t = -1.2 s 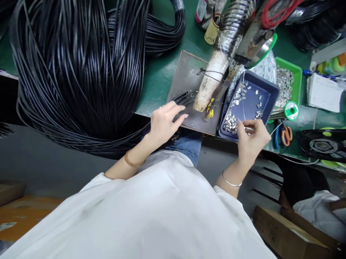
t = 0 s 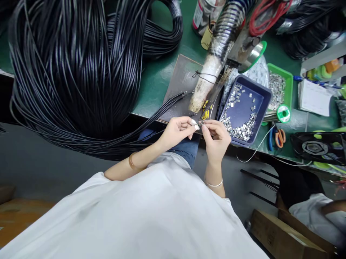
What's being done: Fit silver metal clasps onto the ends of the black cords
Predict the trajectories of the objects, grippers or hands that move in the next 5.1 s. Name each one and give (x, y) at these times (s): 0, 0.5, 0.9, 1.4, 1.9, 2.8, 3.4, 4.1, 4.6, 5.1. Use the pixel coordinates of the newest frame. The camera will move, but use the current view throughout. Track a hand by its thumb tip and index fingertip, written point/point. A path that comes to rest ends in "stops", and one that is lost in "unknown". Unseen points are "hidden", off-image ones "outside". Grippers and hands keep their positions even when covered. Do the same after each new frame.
yellow clip: (205, 111) (205, 111) (205, 111) (205, 111) (205, 111) (205, 111) (205, 111) (205, 119) (201, 125) (211, 118)
black cord: (189, 126) (189, 129) (188, 127) (186, 123) (188, 121) (187, 120) (192, 139) (167, 109) (176, 140) (188, 123)
silver metal clasp: (201, 124) (200, 126) (200, 125) (199, 123) (200, 120) (200, 119) (203, 141) (177, 105) (194, 150) (199, 125)
left hand: (203, 128)/(196, 129) (198, 129)/(198, 131) (202, 128)/(196, 130) (200, 125)/(196, 126) (200, 122)/(198, 124) (198, 122)/(199, 123) (197, 140)/(201, 142) (174, 109)/(173, 109) (189, 144)/(187, 143) (200, 126)/(195, 129)
right hand: (203, 127)/(202, 127) (202, 129)/(200, 128) (203, 128)/(202, 128) (207, 130)/(207, 129) (202, 128)/(201, 127) (201, 125)/(201, 123) (223, 117)/(220, 119) (200, 129)/(207, 136) (201, 130)/(207, 136) (211, 131)/(212, 128)

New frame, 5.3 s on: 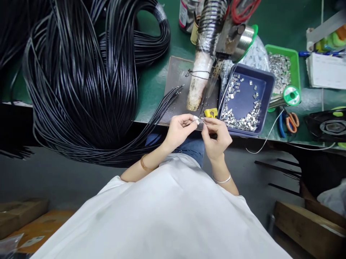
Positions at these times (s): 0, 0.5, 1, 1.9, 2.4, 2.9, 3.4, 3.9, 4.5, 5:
black cord: hidden hidden hidden hidden hidden hidden (171, 102) (179, 121) (190, 126) (189, 125)
silver metal clasp: (201, 120) (200, 118) (200, 125) (200, 118) (199, 118) (203, 127) hidden hidden hidden hidden
silver metal clasp: hidden hidden hidden hidden hidden hidden hidden (246, 111) (201, 123) (202, 123)
left hand: (201, 123)/(199, 125) (200, 121)/(199, 123) (200, 127)/(197, 127) (199, 120)/(199, 123) (199, 120)/(199, 122) (200, 130)/(199, 134) (174, 105)/(174, 102) (190, 123)/(184, 119) (203, 128)/(198, 128) (203, 126)/(199, 129)
right hand: (204, 127)/(204, 128) (203, 124)/(203, 125) (204, 126)/(204, 126) (203, 124)/(202, 122) (202, 124)/(201, 123) (218, 124)/(218, 122) (233, 114)/(236, 116) (242, 112)/(246, 117) (203, 125)/(202, 124) (208, 126)/(206, 125)

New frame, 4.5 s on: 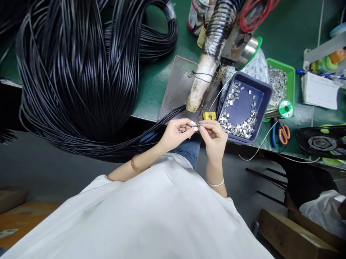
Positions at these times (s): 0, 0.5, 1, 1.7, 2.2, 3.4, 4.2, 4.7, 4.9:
black cord: (188, 127) (187, 126) (185, 123) (186, 120) (185, 121) (184, 121) (186, 129) (185, 121) (186, 120)
left hand: (200, 130)/(196, 130) (200, 128)/(196, 131) (198, 125)/(196, 127) (197, 121)/(196, 124) (197, 122)/(195, 126) (197, 121)/(196, 124) (197, 130)/(196, 130) (198, 124)/(196, 125) (197, 121)/(195, 124)

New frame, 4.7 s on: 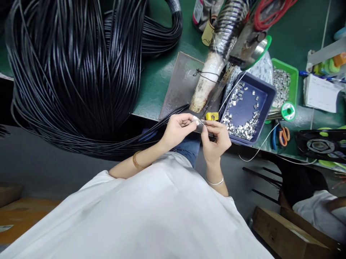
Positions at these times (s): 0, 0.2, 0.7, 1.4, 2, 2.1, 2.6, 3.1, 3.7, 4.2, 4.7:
black cord: hidden hidden hidden (179, 111) (194, 128) (196, 130) (191, 125) (190, 129) (189, 123) (189, 125) (189, 122)
silver metal clasp: hidden hidden hidden hidden (227, 129) (216, 129) (205, 122) (201, 126) stops
left hand: (202, 125)/(199, 126) (200, 122)/(198, 125) (200, 122)/(199, 123) (181, 116)/(183, 113) (200, 131)/(198, 126) (203, 134)/(202, 131) (206, 128)/(200, 129) (200, 128)/(197, 133) (203, 125)/(197, 127) (201, 130)/(197, 131) (203, 124)/(198, 127)
right hand: (204, 129)/(205, 130) (203, 127)/(204, 127) (202, 128)/(204, 130) (236, 120)/(238, 122) (232, 125)/(237, 131) (222, 127)/(226, 132) (208, 126)/(207, 125) (204, 128)/(203, 129) (208, 129)/(208, 128) (206, 128)/(205, 127) (205, 131)/(206, 130)

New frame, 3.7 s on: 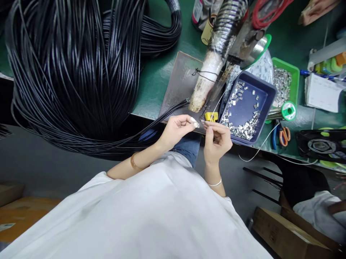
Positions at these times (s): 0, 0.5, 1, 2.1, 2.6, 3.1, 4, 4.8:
left hand: (202, 125)/(196, 127) (200, 130)/(196, 131) (202, 123)/(197, 127) (199, 122)/(199, 124) (200, 121)/(198, 123) (199, 122)/(197, 125) (198, 128)/(196, 131) (195, 128)/(197, 130)

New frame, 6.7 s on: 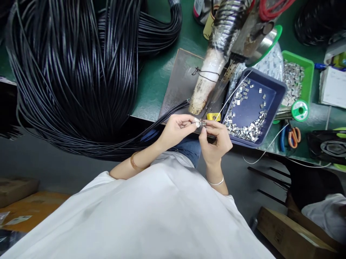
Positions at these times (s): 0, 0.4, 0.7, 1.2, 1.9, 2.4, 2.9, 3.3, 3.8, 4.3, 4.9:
black cord: (187, 124) (192, 134) hidden hidden hidden hidden hidden hidden hidden hidden hidden
small bunch of black cords: (175, 108) (175, 108) (175, 108) (162, 93) (189, 141) (192, 132) (191, 133) (190, 133) (189, 135) (192, 137) (185, 128)
silver metal clasp: (202, 123) (204, 135) hidden hidden hidden hidden hidden hidden hidden hidden hidden
silver metal clasp: hidden hidden hidden hidden (233, 125) (201, 129) (202, 129) (201, 132) (201, 132) (205, 134) (200, 130)
left hand: (202, 126)/(200, 127) (200, 138)/(200, 141) (186, 125)/(186, 121) (173, 95)/(172, 96) (200, 141)/(200, 140) (204, 136)/(195, 137) (207, 136)/(196, 137) (201, 138)/(191, 140) (202, 141)/(191, 143) (200, 135)/(200, 137) (202, 133)/(195, 133)
right hand: (203, 129)/(203, 130) (231, 137)/(233, 137) (245, 124)/(248, 126) (235, 117)/(235, 118) (236, 130)/(237, 133) (204, 132)/(203, 132) (203, 132)/(201, 132) (203, 136)/(200, 134) (203, 137)/(200, 136) (204, 133)/(203, 136) (206, 137)/(205, 136)

